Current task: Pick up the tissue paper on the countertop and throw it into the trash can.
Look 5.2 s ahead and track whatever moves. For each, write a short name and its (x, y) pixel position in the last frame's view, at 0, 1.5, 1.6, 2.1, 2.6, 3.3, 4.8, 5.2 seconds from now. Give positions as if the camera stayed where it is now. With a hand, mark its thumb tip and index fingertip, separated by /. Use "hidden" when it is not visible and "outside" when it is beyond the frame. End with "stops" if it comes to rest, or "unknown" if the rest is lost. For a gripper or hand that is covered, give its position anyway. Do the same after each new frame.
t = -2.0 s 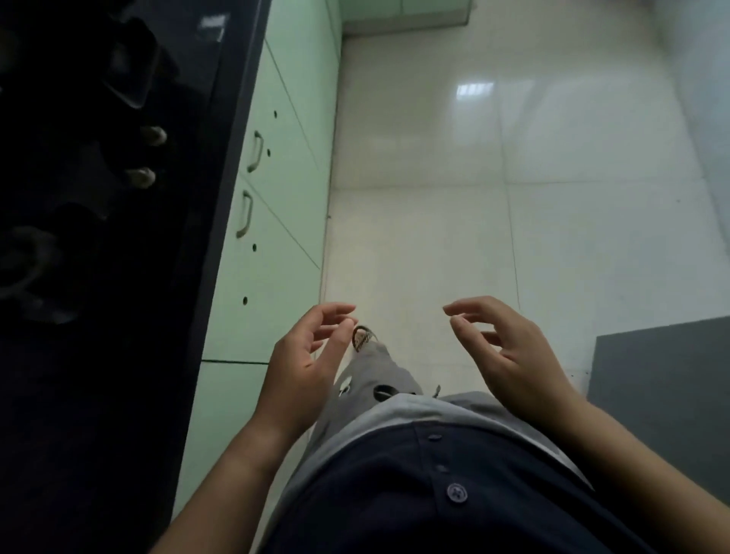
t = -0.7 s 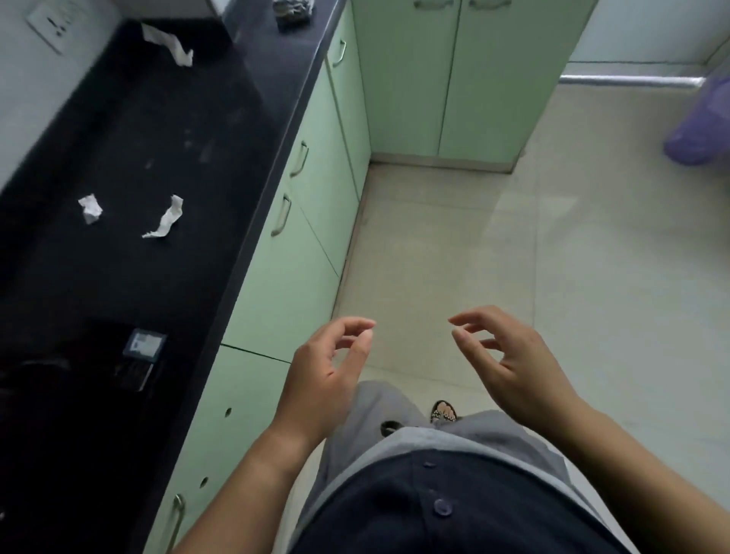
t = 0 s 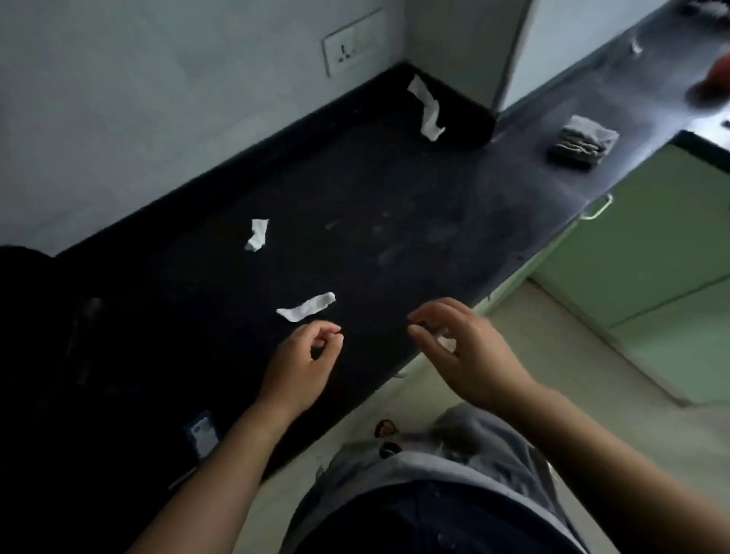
twisted white tissue strip: (307, 307) (251, 255) (253, 250) (342, 160) (420, 90) (413, 119) (527, 247) (663, 397)
long white tissue strip: (428, 109) (428, 109) (428, 109) (428, 109) (428, 109) (419, 87) hidden hidden
left hand: (340, 336)/(345, 331) (259, 303)/(243, 294) (260, 304)/(243, 292) (289, 221)/(270, 207) (374, 149)/(360, 138) (379, 153)/(365, 140) (477, 244)/(477, 238) (581, 364)/(587, 358)
right hand: (410, 326)/(405, 319) (258, 249)/(253, 248) (261, 251)/(259, 250) (343, 167)/(346, 167) (420, 96)/(423, 94) (414, 117)/(410, 110) (537, 246)/(536, 250) (682, 403)/(675, 406)

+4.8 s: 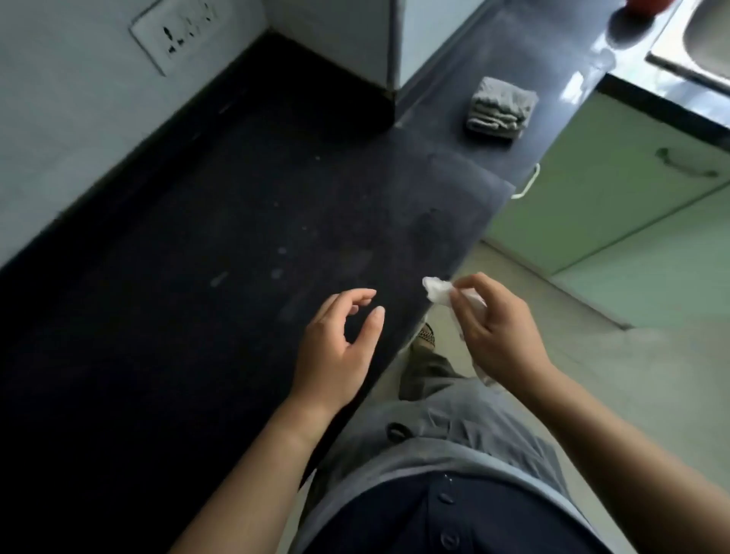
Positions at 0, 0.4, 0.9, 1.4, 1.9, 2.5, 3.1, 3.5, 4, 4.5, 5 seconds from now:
twisted white tissue strip: (441, 291) (615, 472) outside outside outside outside outside outside outside hidden hidden
left hand: (378, 312)/(379, 296) (518, 459)/(524, 444) outside outside outside outside outside outside outside outside outside
right hand: (452, 293)/(452, 295) (631, 483)/(624, 481) outside outside outside outside outside outside outside outside outside

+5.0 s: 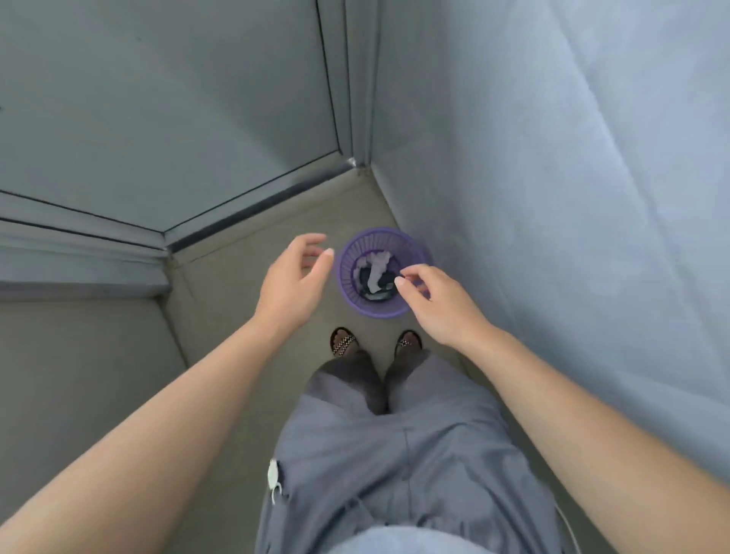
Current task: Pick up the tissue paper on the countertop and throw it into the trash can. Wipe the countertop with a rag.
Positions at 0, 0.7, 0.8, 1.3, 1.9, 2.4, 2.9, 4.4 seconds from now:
left hand: (330, 248)/(330, 238) (279, 460)/(307, 416) (274, 498)/(303, 452) outside outside outside outside outside
right hand: (398, 278)/(399, 272) (469, 466)/(426, 432) (450, 465)/(415, 443) outside outside outside outside outside

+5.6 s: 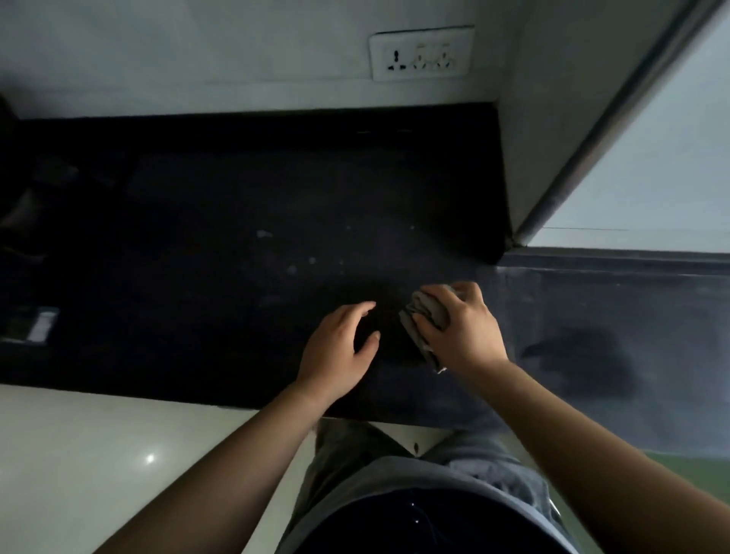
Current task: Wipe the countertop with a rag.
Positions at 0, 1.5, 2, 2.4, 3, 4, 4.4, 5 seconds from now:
folded gray rag: (429, 322) (277, 250) (252, 245) (265, 244) (247, 208) (362, 225) (379, 237) (400, 271)
left hand: (377, 332)/(374, 302) (236, 309)/(234, 276) (226, 296)/(231, 269) (218, 275)/(223, 253) (217, 274)/(224, 252) (301, 269)/(306, 243) (345, 242)/(346, 218) (340, 297)/(337, 267)
right hand: (415, 314)/(423, 287) (290, 264)/(317, 247) (270, 263)/(292, 243) (287, 265)/(308, 247) (269, 228)/(288, 212) (368, 248)/(386, 228) (376, 276)/(385, 257) (393, 308)/(400, 285)

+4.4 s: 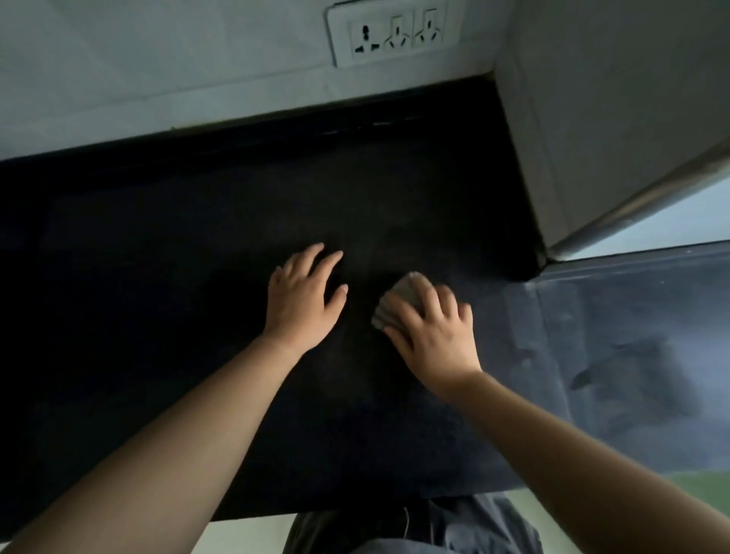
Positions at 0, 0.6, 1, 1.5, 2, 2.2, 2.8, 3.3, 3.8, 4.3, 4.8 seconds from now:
folded gray rag: (400, 303) (430, 337) (378, 358) (217, 329) (222, 337) (178, 396) (194, 437) (289, 451) (424, 391) (439, 389) (444, 404)
left hand: (343, 286)/(336, 253) (351, 355)/(339, 317) (312, 376)/(307, 334) (138, 406)/(129, 365) (126, 420)/(125, 377) (127, 424)/(126, 381) (128, 480)/(125, 431) (206, 473)/(212, 425) (331, 477)/(331, 426) (345, 473)/(334, 423) (345, 475)/(335, 421)
right hand: (389, 323)/(394, 296) (419, 360)/(420, 329) (362, 382)/(371, 349) (197, 345)/(214, 318) (199, 347)/(222, 321) (162, 420)/(177, 385) (179, 461)/(193, 423) (273, 474)/(290, 438) (401, 403)/(419, 368) (420, 412)/(432, 375) (421, 421)/(445, 382)

